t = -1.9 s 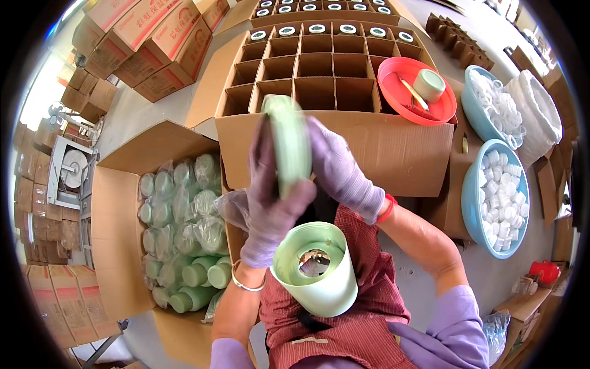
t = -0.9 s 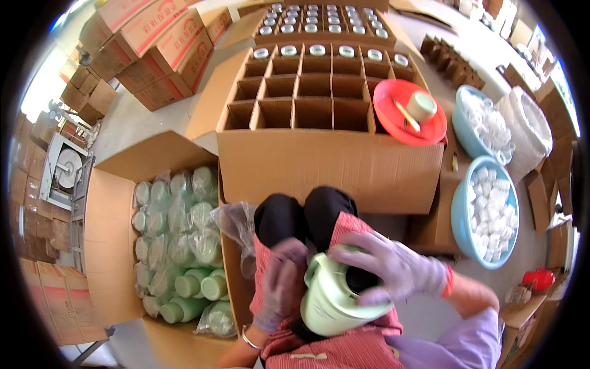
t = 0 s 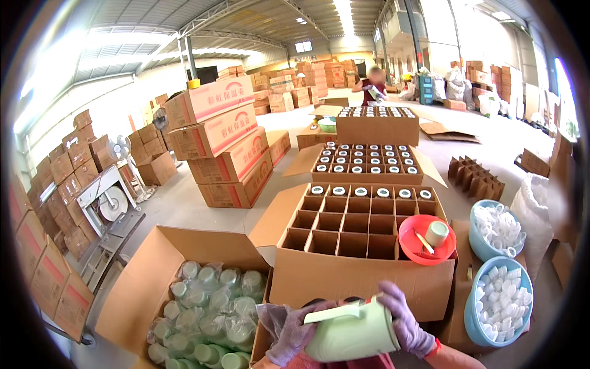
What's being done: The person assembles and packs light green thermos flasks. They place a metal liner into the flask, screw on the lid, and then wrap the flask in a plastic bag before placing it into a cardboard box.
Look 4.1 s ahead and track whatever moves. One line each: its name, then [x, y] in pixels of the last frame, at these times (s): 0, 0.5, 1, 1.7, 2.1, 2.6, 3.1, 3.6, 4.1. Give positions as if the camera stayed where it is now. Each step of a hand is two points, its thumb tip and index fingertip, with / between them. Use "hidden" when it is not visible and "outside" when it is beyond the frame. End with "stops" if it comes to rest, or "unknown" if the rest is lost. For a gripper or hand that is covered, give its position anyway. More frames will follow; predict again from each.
light green thermos flask: [352, 330] [354, 314] [362, 314] [313, 327] [306, 330] [310, 328] [317, 346] outside [284, 323]
green flask base cap with black center: [392, 321] [392, 311] [398, 305] [337, 321] [327, 322] [332, 325] [344, 330] [332, 342] hidden
red-handled pronged wrench: [425, 255] [425, 255] [425, 255] [425, 255] [434, 244] [365, 314] [359, 304] [421, 239] [421, 246]
left hand: [323, 315]/[329, 308] [332, 304]/[335, 298] [332, 307]/[335, 304] [281, 306]/[284, 303] [276, 313]/[280, 306] [306, 297]/[310, 308] [277, 328]/[279, 326] [293, 362]/[306, 345] [269, 331]/[272, 326]
right hand: [390, 315]/[382, 287] [380, 298]/[378, 278] [387, 296]/[374, 284] [412, 251]/[416, 247] [436, 237]/[434, 237] [358, 321]/[354, 316] [350, 320]/[353, 311] [422, 242]/[427, 242] [479, 294]/[484, 284]

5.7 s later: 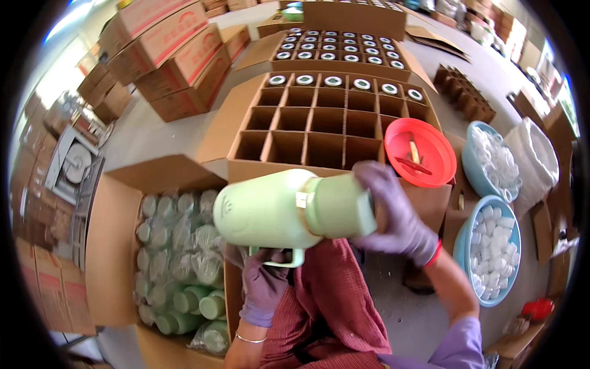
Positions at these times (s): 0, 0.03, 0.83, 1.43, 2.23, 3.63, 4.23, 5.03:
light green thermos flask: [272, 209] [275, 214] [316, 330] [316, 327] [316, 327] [171, 329] [191, 325] [191, 325]
light green thermos flask: [183, 320] [183, 320] [183, 320] [183, 320] [183, 320] [183, 320] [183, 320] [283, 320]
light green cup lid: [343, 206] [345, 213] [313, 289] [311, 289] [311, 289] [163, 334] hidden hidden
light green cup lid: [167, 323] [167, 323] [167, 323] [167, 323] [167, 323] [167, 323] [167, 323] [189, 300]
clear plastic bag: hidden hidden hidden [142, 240] [293, 233] [164, 331] [189, 328] [189, 328]
left hand: [262, 251]/[265, 240] [265, 251]/[268, 241] [177, 300]/[164, 294] [99, 225]/[107, 200] [281, 288]/[278, 267] [172, 342]/[168, 338] [170, 318]/[159, 313] [158, 349]/[142, 288]
right hand: [365, 212]/[379, 149] [347, 242]/[359, 176] [322, 271]/[312, 252] [240, 278]/[204, 231] [360, 256]/[362, 248] [319, 280]/[312, 260] [436, 245]/[436, 241] [188, 354]/[148, 309]

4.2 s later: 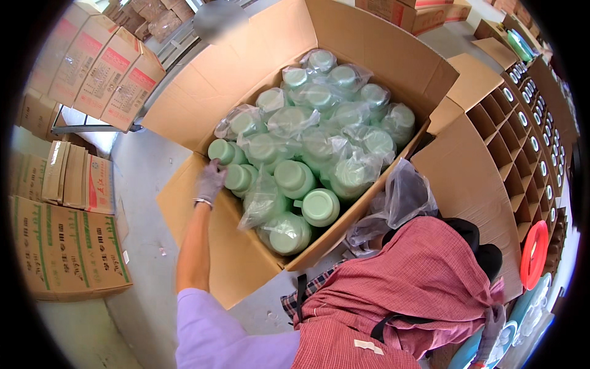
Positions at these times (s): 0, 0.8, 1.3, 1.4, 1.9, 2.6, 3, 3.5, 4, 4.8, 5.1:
light green thermos flask: [249, 183] [386, 282] [398, 307] [396, 301] [391, 295] [429, 215] [484, 189] [466, 189] [456, 186] [462, 189] [466, 185]
light green cup lid: [237, 178] [372, 209] [454, 275] [455, 267] [550, 257] [537, 262] stops
knife with pale yellow handle: [531, 243] [531, 243] [531, 243] [531, 243] [531, 243] [538, 247] [543, 251] [492, 275] [461, 279] [457, 289] [474, 286]
left hand: [232, 176]/[220, 161] [339, 283]/[430, 179] [474, 276]/[480, 243] [469, 259]/[472, 231] [464, 297]/[464, 266] [514, 280]/[535, 188] [498, 245]/[535, 212] [480, 261]/[512, 244] [476, 262]/[495, 249] [479, 271]/[498, 237] [479, 245]/[504, 205]
right hand: [488, 312]/[488, 309] [425, 317]/[473, 239] [458, 301]/[491, 260] [479, 291]/[496, 256] [541, 253]/[550, 256] [529, 234]/[531, 235] [549, 238]/[549, 238] [489, 286]/[498, 276] [462, 297]/[463, 287] [470, 280]/[476, 269] [487, 295]/[476, 283]

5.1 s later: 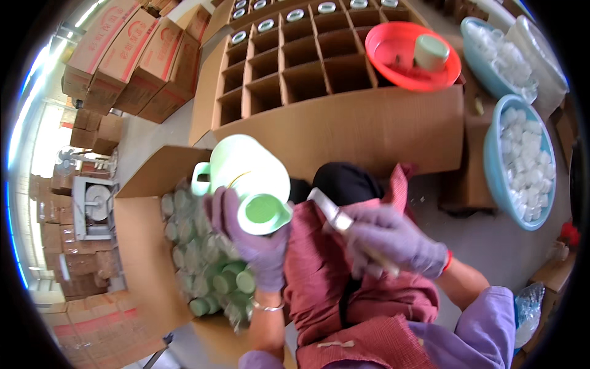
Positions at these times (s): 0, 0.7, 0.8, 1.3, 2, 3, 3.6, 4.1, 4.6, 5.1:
light green thermos flask: [249, 180] [244, 153] [242, 152] [260, 155] [333, 255] [361, 274] [343, 243] stops
green flask base cap with black center: hidden hidden hidden hidden [309, 228] [322, 240] [324, 235] [273, 169] [314, 65] [325, 63]
knife with pale yellow handle: [346, 224] [316, 213] [322, 215] [328, 196] [387, 54] stops
left hand: [290, 207]/[227, 190] [283, 180]/[217, 167] [284, 181]/[223, 169] [291, 184]/[221, 165] [240, 244]/[273, 214] [283, 252]/[297, 234] [265, 244]/[280, 220] [243, 186]/[276, 174] [329, 182]/[327, 152] [312, 167]/[315, 144]
right hand: [347, 230]/[330, 231] [300, 227]/[311, 228] [295, 226]/[308, 239] [330, 211]/[338, 199] [320, 273]/[315, 251] [346, 253]/[327, 223] [380, 207]/[371, 190] [301, 184]/[270, 146] [307, 61]/[320, 50] [389, 7]/[389, 4]

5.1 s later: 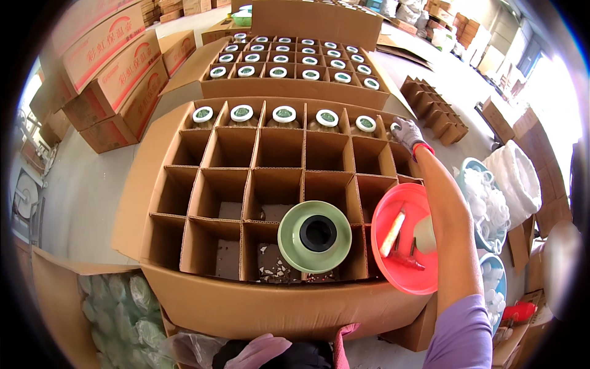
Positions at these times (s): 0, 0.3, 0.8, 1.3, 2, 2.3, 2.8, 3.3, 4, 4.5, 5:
green flask base cap with black center: [315, 236] [315, 236] [315, 236] [315, 236] [315, 236] [315, 236] [315, 236] [315, 236] [315, 236] [222, 329] outside
shiny silver flask liner: [395, 132] [397, 132] [309, 129] [123, 310] [147, 321] outside outside outside outside outside hidden
left hand: outside/[283, 346] outside/[290, 343] [249, 291]/[176, 208] [109, 295]/[79, 234] [184, 337]/[69, 288] outside/[126, 337] outside outside outside outside/[229, 364] outside
right hand: [392, 127]/[392, 121] [397, 134]/[401, 119] [383, 138]/[354, 138] [234, 278]/[217, 229] [260, 226]/[219, 225] [345, 344]/[315, 312] unknown

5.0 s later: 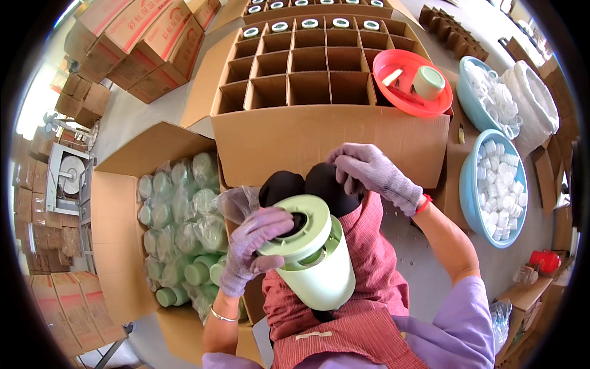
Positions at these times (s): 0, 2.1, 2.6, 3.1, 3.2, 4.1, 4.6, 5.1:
light green thermos flask: [315, 268] [347, 218] [347, 230] [337, 216] [315, 207] [277, 217] [275, 215] [285, 226]
green flask base cap with black center: [293, 227] [411, 212] [403, 217] [398, 211] [374, 194] [302, 192] [301, 199] [316, 218]
red-handled pronged wrench: [407, 96] [407, 96] [407, 96] [407, 96] [407, 96] [397, 98] [346, 207] [333, 219]
left hand: [290, 266]/[290, 222] [335, 238]/[338, 219] [303, 214]/[313, 202] [291, 207]/[292, 196] [262, 201]/[267, 188] [235, 208]/[235, 190] [243, 184]/[252, 195] [251, 204]/[251, 197]
right hand: [341, 164]/[332, 167] [402, 164]/[368, 163] [399, 182]/[373, 156] [380, 193]/[360, 155] [372, 160]/[361, 135] [402, 97]/[402, 86] [345, 198]/[335, 189] [332, 221]/[338, 208]

